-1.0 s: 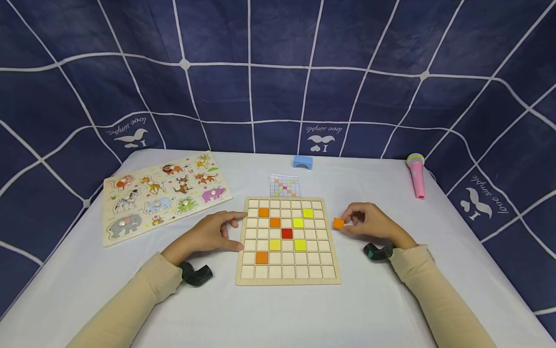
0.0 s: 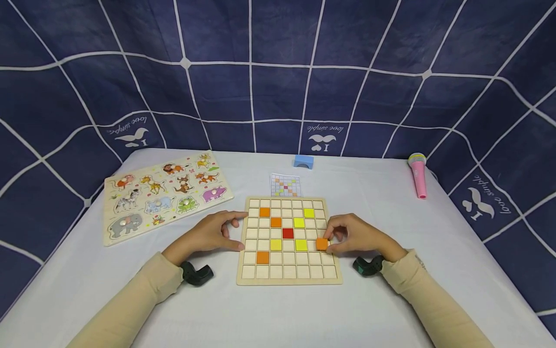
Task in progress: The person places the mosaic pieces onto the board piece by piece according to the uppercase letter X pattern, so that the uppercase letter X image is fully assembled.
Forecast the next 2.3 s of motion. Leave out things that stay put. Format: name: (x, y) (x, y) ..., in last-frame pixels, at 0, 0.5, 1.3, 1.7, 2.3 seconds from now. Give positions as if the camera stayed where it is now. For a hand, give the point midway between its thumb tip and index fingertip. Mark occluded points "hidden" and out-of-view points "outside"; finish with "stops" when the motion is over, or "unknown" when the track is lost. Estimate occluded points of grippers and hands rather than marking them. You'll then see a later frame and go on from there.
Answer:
orange square mosaic tile: (321, 245) (317, 254) stops
right hand: (326, 250) (320, 260) (319, 263) (321, 259) unknown

